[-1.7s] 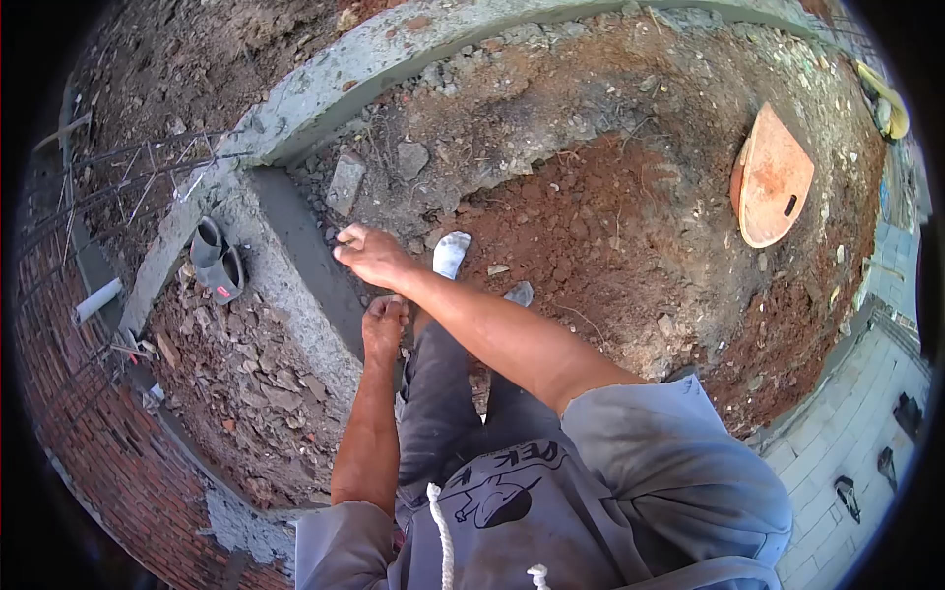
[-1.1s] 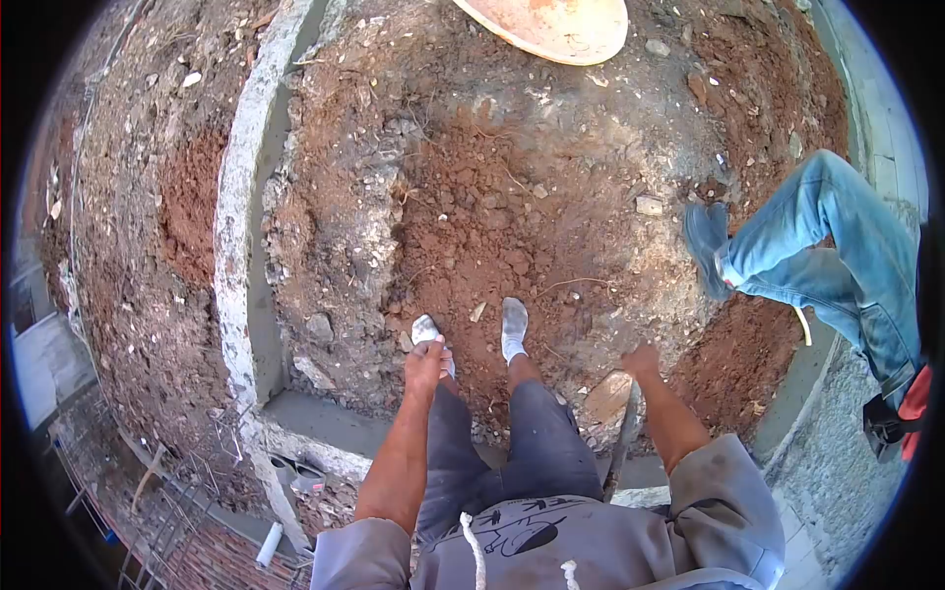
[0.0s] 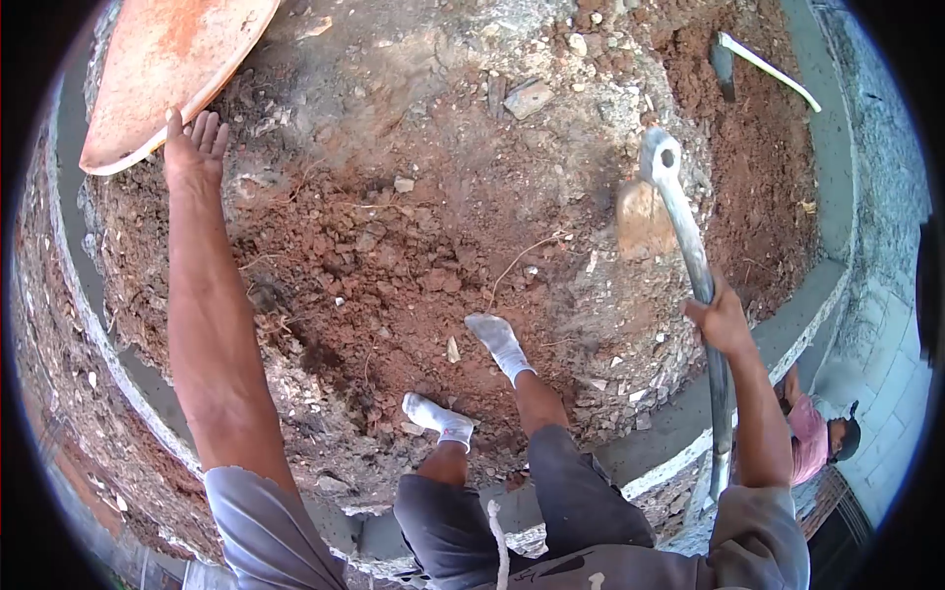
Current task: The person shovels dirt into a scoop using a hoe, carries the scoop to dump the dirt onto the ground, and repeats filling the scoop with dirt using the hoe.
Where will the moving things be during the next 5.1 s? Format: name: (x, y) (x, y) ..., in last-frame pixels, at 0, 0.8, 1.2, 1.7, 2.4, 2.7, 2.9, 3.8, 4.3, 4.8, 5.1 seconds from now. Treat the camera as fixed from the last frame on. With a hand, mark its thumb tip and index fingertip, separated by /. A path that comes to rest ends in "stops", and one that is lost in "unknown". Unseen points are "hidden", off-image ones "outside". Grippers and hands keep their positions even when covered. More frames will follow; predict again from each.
pale orange plastic scoop: (170, 66) (272, 181) (447, 387) (480, 371) (517, 381) (506, 380) stops
hoe with blue-grey metal handle: (700, 280) (670, 170) (664, 165) (641, 159) (638, 123) (614, 165) (548, 207) (436, 341) (471, 260) (370, 355) (388, 357)
left hand: (174, 109)/(190, 125) (239, 269)/(246, 264) (403, 458)/(397, 458) (474, 437)/(473, 438) (520, 446)/(516, 447) (496, 427)/(491, 436) (474, 395)/(482, 382) (481, 429)/(477, 432) (489, 371)/(481, 368) (399, 444)/(395, 446) (441, 441)/(440, 444)
right hand: (687, 306)/(698, 284) (642, 151)/(651, 155) (637, 153)/(648, 156) (608, 150)/(626, 150) (620, 129)/(626, 119) (593, 168)/(599, 163) (518, 202)/(530, 203) (424, 333)/(429, 329) (434, 277)/(444, 273) (363, 340)/(364, 344) (379, 352)/(383, 354)

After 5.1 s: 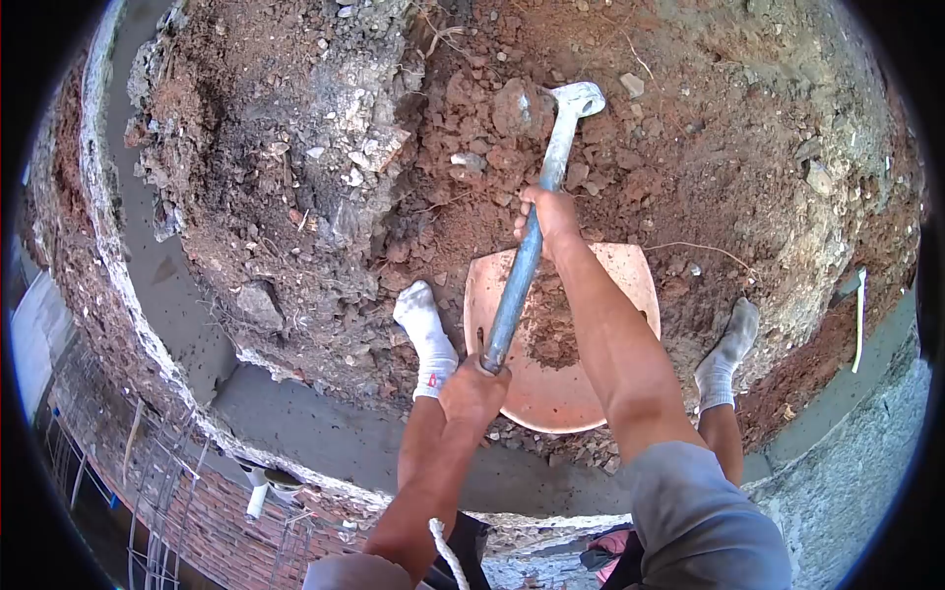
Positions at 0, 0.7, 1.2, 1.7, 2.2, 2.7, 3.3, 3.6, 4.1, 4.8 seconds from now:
hoe with blue-grey metal handle: (540, 209) (696, 59) (521, 219) (678, 344) (526, 227) (518, 232) (886, 225) (510, 251) (505, 269) (751, 155)
left hand: (508, 369)/(489, 367) (614, 174)/(592, 174) (502, 386)/(485, 386) (607, 478)/(588, 469) (509, 324)/(493, 326) (531, 389)/(516, 398) (724, 323)/(699, 302) (513, 350)/(495, 343) (535, 425)/(517, 420) (667, 254)/(654, 239)
right hand: (525, 192)/(527, 198) (700, 18)/(700, 27) (506, 206)/(514, 207) (648, 383)/(656, 365) (533, 202)/(538, 198) (502, 236)/(505, 240) (890, 182)/(878, 169) (502, 239)/(504, 241) (490, 265)/(492, 266) (742, 128)/(736, 126)

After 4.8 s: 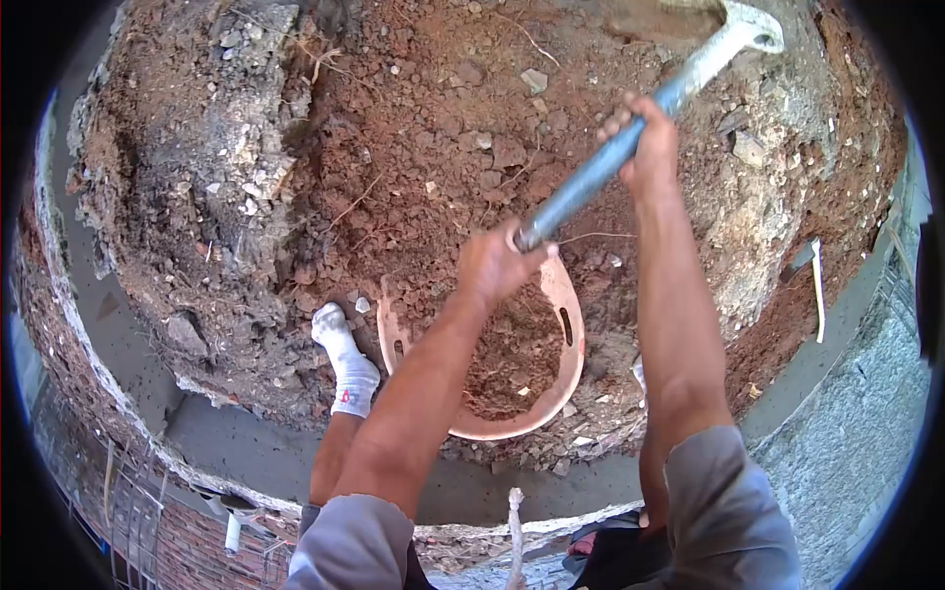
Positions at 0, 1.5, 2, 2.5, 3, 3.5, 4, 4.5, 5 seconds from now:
hoe with blue-grey metal handle: (642, 127) (496, 241) (510, 437) (489, 118) (410, 266) (581, 391) (389, 158) (398, 263) (592, 359)
left hand: (554, 247)/(544, 233) (458, 386)/(428, 366) (494, 521)/(477, 521) (424, 220)/(408, 233) (400, 424)/(381, 419) (537, 513)/(521, 510) (363, 294)/(349, 301) (421, 414)/(412, 424) (541, 495)/(527, 483)
right hand: (630, 99)/(624, 99) (476, 245)/(477, 250) (488, 463)/(492, 459) (490, 99)/(490, 99) (393, 269)/(395, 272) (543, 429)/(550, 415) (377, 148)/(373, 149) (372, 290)/(375, 293) (541, 423)/(549, 410)

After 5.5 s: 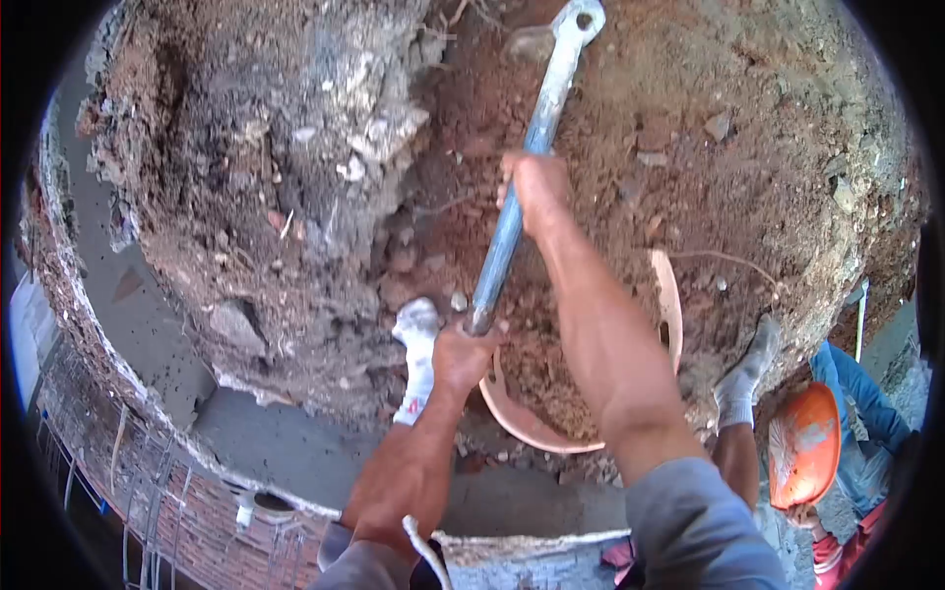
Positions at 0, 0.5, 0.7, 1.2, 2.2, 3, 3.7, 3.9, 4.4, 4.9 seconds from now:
pale orange plastic scoop: (569, 354) (569, 354) (569, 354) (569, 354) (569, 354) (579, 342) (557, 343) (561, 343) (608, 318) hidden
hoe with blue-grey metal handle: (532, 159) (530, 252) (553, 354) (793, 169) (583, 469) (841, 357) (845, 376) (845, 376) (845, 376) hidden
left hand: (507, 314)/(493, 317) (556, 433)/(543, 449) (581, 506)/(559, 507) (693, 318)/(661, 301) (522, 584)/(499, 575) (531, 412)/(506, 405) (485, 335)/(465, 349) (503, 336)/(495, 343) (519, 371)/(510, 389) unknown
right hand: (499, 179)/(502, 182) (509, 277)/(512, 280) (537, 415)/(543, 410) (807, 150)/(797, 154) (551, 521)/(560, 515) (847, 379)/(861, 363) (663, 325)/(659, 333) (657, 331)/(655, 337) (748, 385)/(726, 405) unknown

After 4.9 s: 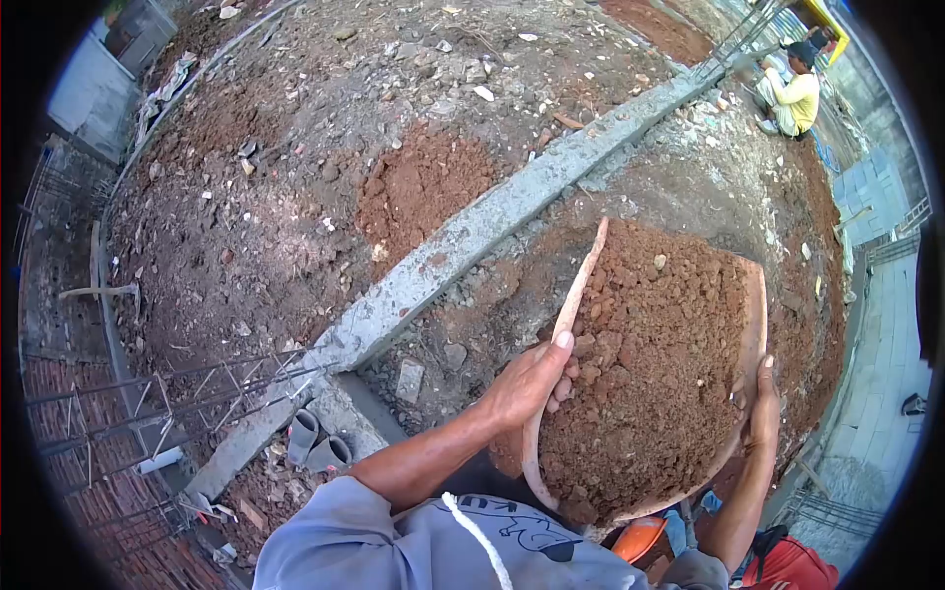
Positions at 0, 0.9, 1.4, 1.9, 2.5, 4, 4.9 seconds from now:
pale orange plastic scoop: (650, 376) (506, 108) outside outside outside outside outside
left hand: (566, 332)/(576, 369) (390, 44)/(405, 70) outside outside outside outside outside
right hand: (773, 354)/(741, 381) (601, 55)/(599, 87) outside outside outside outside outside

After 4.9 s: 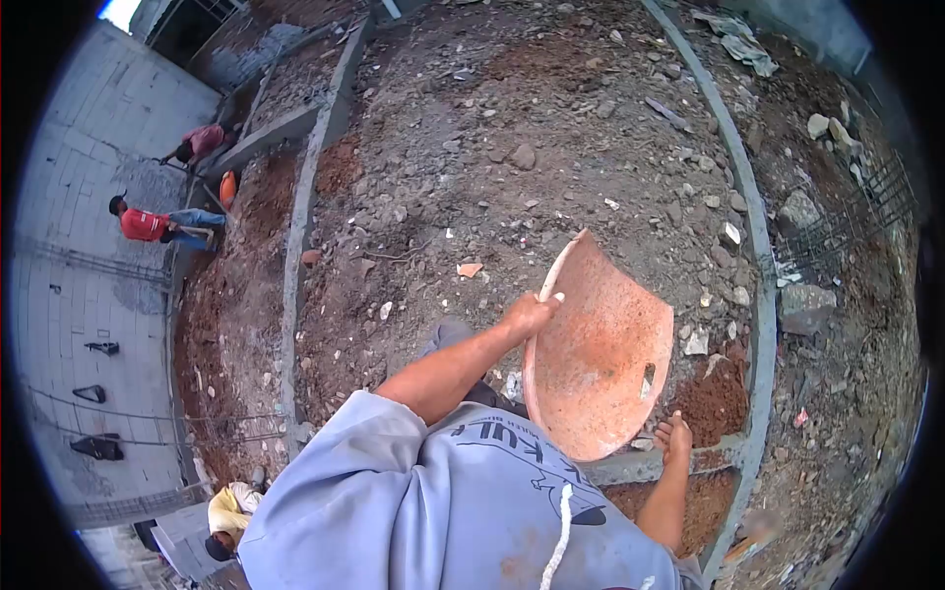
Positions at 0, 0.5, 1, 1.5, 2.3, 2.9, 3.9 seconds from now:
pale orange plastic scoop: (598, 351) (375, 247) (295, 282) (251, 265) (217, 244) (204, 202) (220, 195)
left hand: (556, 297)/(545, 310) (343, 260)/(357, 266) (272, 312)/(288, 316) (231, 288)/(247, 291) (205, 254)/(213, 259) (189, 218)/(198, 221) (206, 207)/(214, 210)
right hand: (678, 411)/(667, 417) (542, 209)/(546, 221) (468, 208)/(477, 215) (334, 170)/(341, 171) (258, 148)/(262, 148) (255, 124)/(259, 125) (270, 112)/(272, 112)

